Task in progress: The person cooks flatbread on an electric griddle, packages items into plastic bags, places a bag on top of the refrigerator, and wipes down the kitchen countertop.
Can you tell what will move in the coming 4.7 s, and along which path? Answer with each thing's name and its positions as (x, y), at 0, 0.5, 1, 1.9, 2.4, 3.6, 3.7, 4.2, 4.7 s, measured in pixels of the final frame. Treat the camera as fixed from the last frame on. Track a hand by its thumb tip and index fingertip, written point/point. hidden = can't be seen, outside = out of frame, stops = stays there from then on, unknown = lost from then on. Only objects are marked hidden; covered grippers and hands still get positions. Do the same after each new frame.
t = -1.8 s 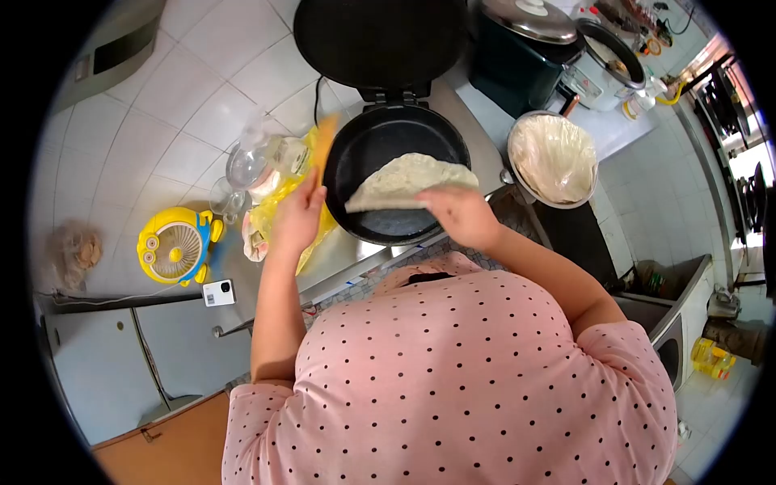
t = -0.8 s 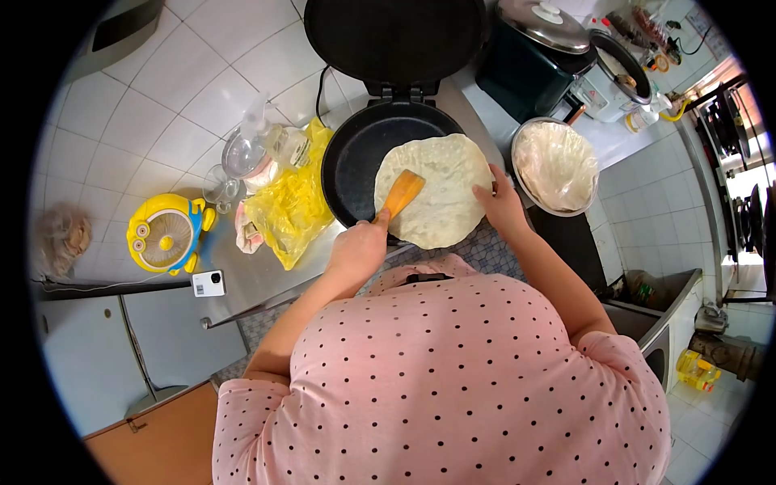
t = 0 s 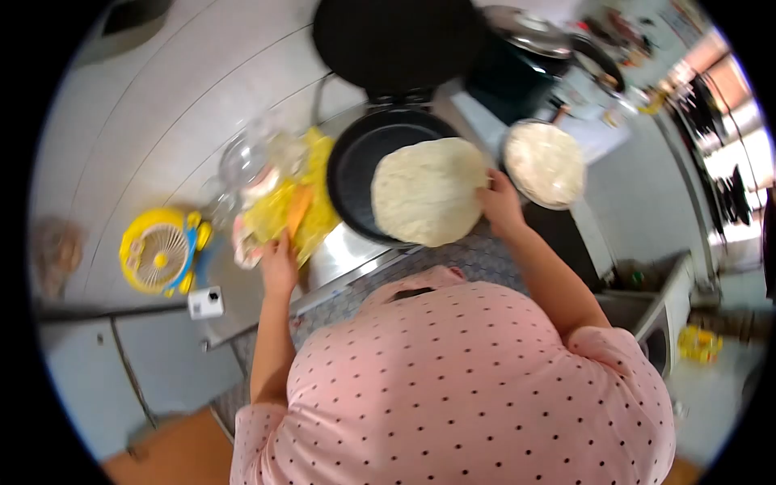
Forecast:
cooked round flatbread: (429, 192) (453, 176) (548, 160) stops
raw round dough sheet: hidden hidden hidden (548, 461) (553, 454) (550, 444) (545, 429) (439, 321) (395, 167)
left hand: (293, 250)/(285, 230) (370, 245)/(378, 231) (456, 246)/(468, 236) (507, 449)/(513, 449) (524, 468)/(526, 466) (573, 436)/(580, 446) (565, 421)/(578, 429) (379, 276)/(429, 290) (316, 150)/(357, 144)
right hand: (477, 190)/(479, 171) (498, 173)/(496, 158) (564, 196)/(566, 190) (521, 467)/(528, 468) (541, 475)/(544, 474) (547, 471)/(554, 448) (557, 459)/(563, 435) (500, 343)/(501, 314) (458, 160)/(454, 139)

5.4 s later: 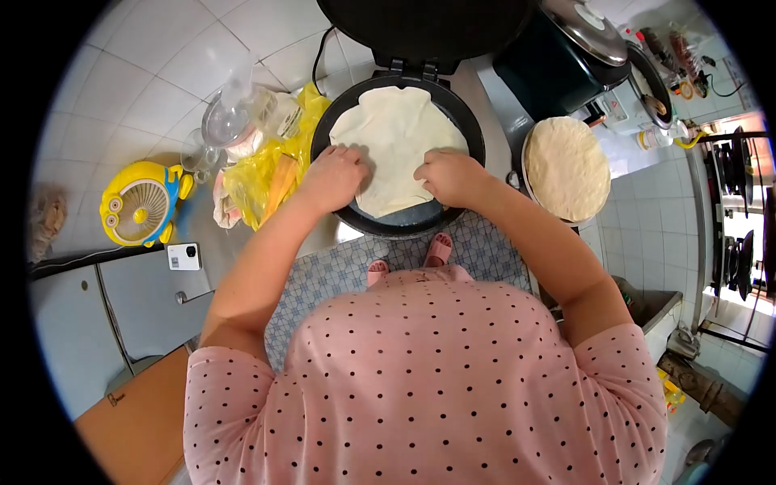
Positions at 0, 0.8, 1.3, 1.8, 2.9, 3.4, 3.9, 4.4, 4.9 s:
wooden spatula: (280, 184) (280, 184) (280, 184) (280, 184) (280, 184) (280, 184) (280, 184) (277, 185) (266, 167)
black electric griddle lid: (424, 22) (424, 22) (424, 22) (424, 22) (424, 22) (424, 22) outside stops
left hand: (356, 178)/(362, 171) (341, 184)/(345, 184) (337, 186)/(342, 192) (366, 188)/(374, 136) (343, 199)/(345, 201) (341, 195)/(358, 178) (349, 142)/(350, 132) (273, 200)/(265, 194) (263, 195)/(260, 189)
right hand: (428, 185)/(425, 180) (415, 214)/(422, 213) (410, 225)/(422, 225) (421, 200)/(422, 150) (439, 165)/(436, 160) (432, 175)/(431, 167) outside outside outside

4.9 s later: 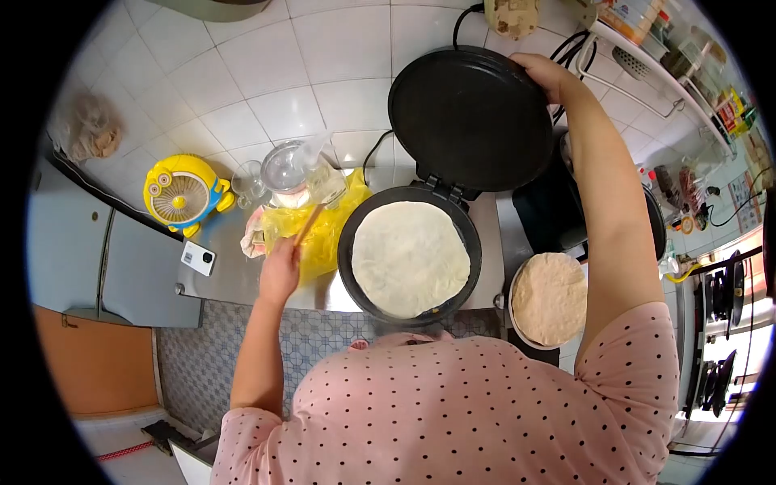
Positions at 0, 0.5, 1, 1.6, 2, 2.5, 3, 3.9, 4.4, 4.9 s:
cooked round flatbread: (549, 298) (549, 298) (549, 298) (549, 298) (549, 298) (552, 307) (556, 300) (589, 282) (578, 277) (578, 294)
wooden spatula: (307, 227) (395, 177) (325, 273) (307, 245) (309, 256) (313, 299) hidden hidden hidden hidden
black electric griddle lid: (470, 119) (454, 143) (412, 240) (409, 250) (415, 251) stops
clear plastic bag of flatbreads: hidden hidden hidden hidden hidden hidden hidden (649, 312) (649, 312) (604, 311)
left hand: (296, 247)/(295, 240) (381, 204)/(384, 207) (316, 281)/(314, 272) (293, 255)/(294, 243) (310, 255)/(315, 237) (417, 336)/(437, 327) (536, 272)/(527, 252) (571, 294)/(563, 278) (555, 300)/(546, 281) (546, 303)/(543, 284)
right hand: (505, 59)/(497, 72) (463, 119)/(450, 123) (410, 238)/(414, 218) (394, 273)/(402, 264) (416, 306)/(428, 291) (536, 350)/(548, 349) (582, 316)/(584, 313) (576, 292)/(573, 279) (578, 290)/(566, 277) (555, 332)/(556, 322)

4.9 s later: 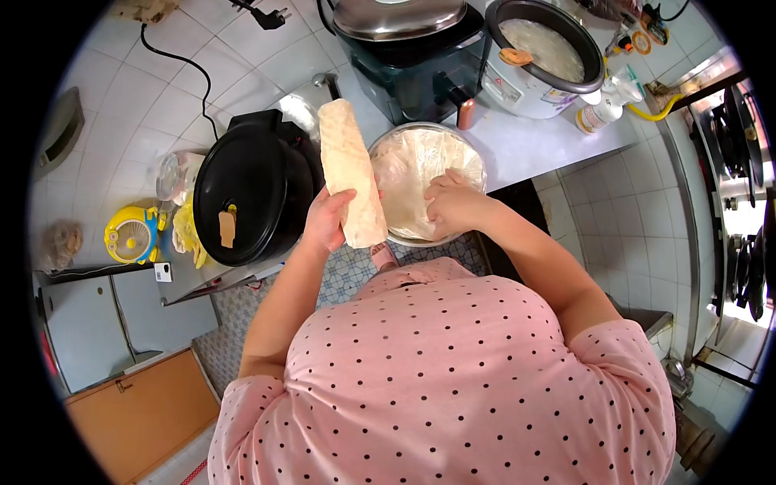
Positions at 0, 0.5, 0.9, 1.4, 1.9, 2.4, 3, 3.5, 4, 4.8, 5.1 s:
cooked round flatbread: (350, 172) (417, 117) (391, 115) (396, 112) (448, 202) (445, 198) (436, 196) (436, 196) (436, 196) hidden hidden
clear plastic bag of flatbreads: (422, 179) (443, 185) (441, 180) (440, 178) (448, 174) (441, 179) (432, 183) (432, 187) (416, 184) stops
left hand: (354, 194)/(361, 170) (424, 153)/(423, 139) (399, 137)/(399, 124) (403, 137)/(403, 124) (390, 197)/(423, 175) (388, 188)/(416, 174) (388, 184)/(419, 172) (403, 195)/(422, 172) (394, 206)/(398, 196) (414, 221)/(424, 213) (409, 238)/(420, 231)
right hand: (434, 223)/(433, 209) (454, 82)/(451, 74) (442, 168)/(437, 154) (437, 175)/(432, 170) (430, 249)/(427, 234) (463, 250)/(466, 247) (464, 203)/(467, 200) (445, 123)/(447, 113) (443, 174)/(436, 160) (457, 153)/(455, 144) (432, 166)/(433, 151)

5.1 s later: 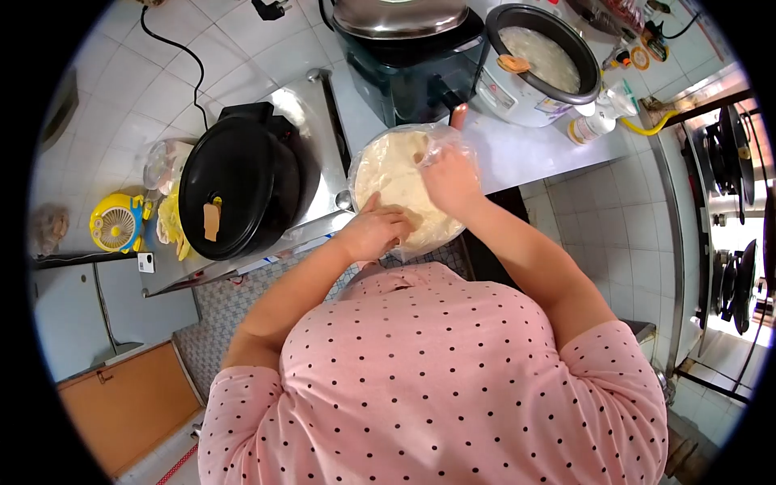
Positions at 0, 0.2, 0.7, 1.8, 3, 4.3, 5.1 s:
crumpled white tissue: hidden hidden hidden hidden hidden (308, 480) outside
left hand: (394, 240)/(405, 233) (393, 251)/(407, 231) (384, 230)/(382, 187) (422, 163)/(420, 160) (422, 204)/(446, 184) (317, 482)/outside (335, 484)/outside
right hand: (421, 168)/(423, 154) (406, 211)/(395, 176) (408, 217)/(397, 179) (451, 178)/(465, 140) (393, 260)/(400, 243) outside outside

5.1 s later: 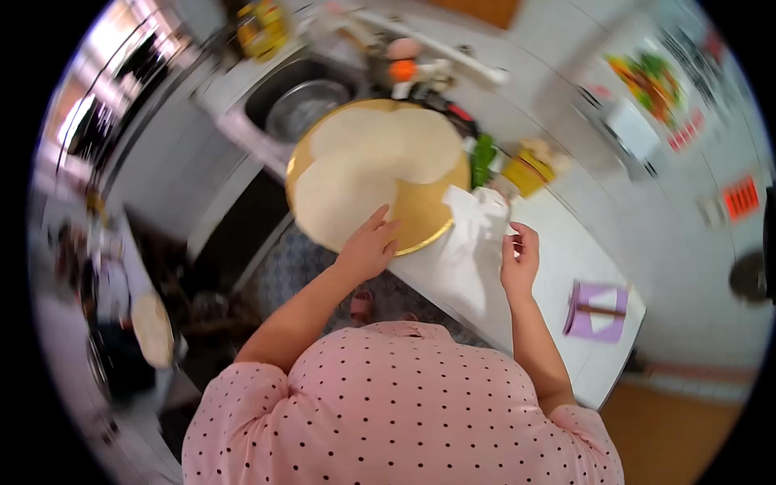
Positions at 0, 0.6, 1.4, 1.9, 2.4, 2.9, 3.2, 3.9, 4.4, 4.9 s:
empty red plastic bag: hidden hidden hidden (372, 247) (389, 214) (399, 212) (377, 230) (328, 274) (297, 290) (294, 284)
left hand: (392, 244)/(397, 222) (309, 354)/(301, 344) (361, 376)/(360, 371) (363, 370)/(361, 366) (340, 332)/(339, 328) (345, 326)/(344, 321) (341, 321)/(339, 313) (344, 308)/(345, 295) (329, 308)/(315, 299) (318, 295)/(309, 292)
right hand: (506, 239)/(511, 226) (330, 305)/(320, 296) (384, 355)/(381, 348) (364, 328)/(363, 316) (373, 221)/(387, 217) (395, 232)/(396, 232) (379, 254)/(381, 258) (348, 297)/(360, 278) (321, 301)/(318, 301) (337, 204)/(337, 189)

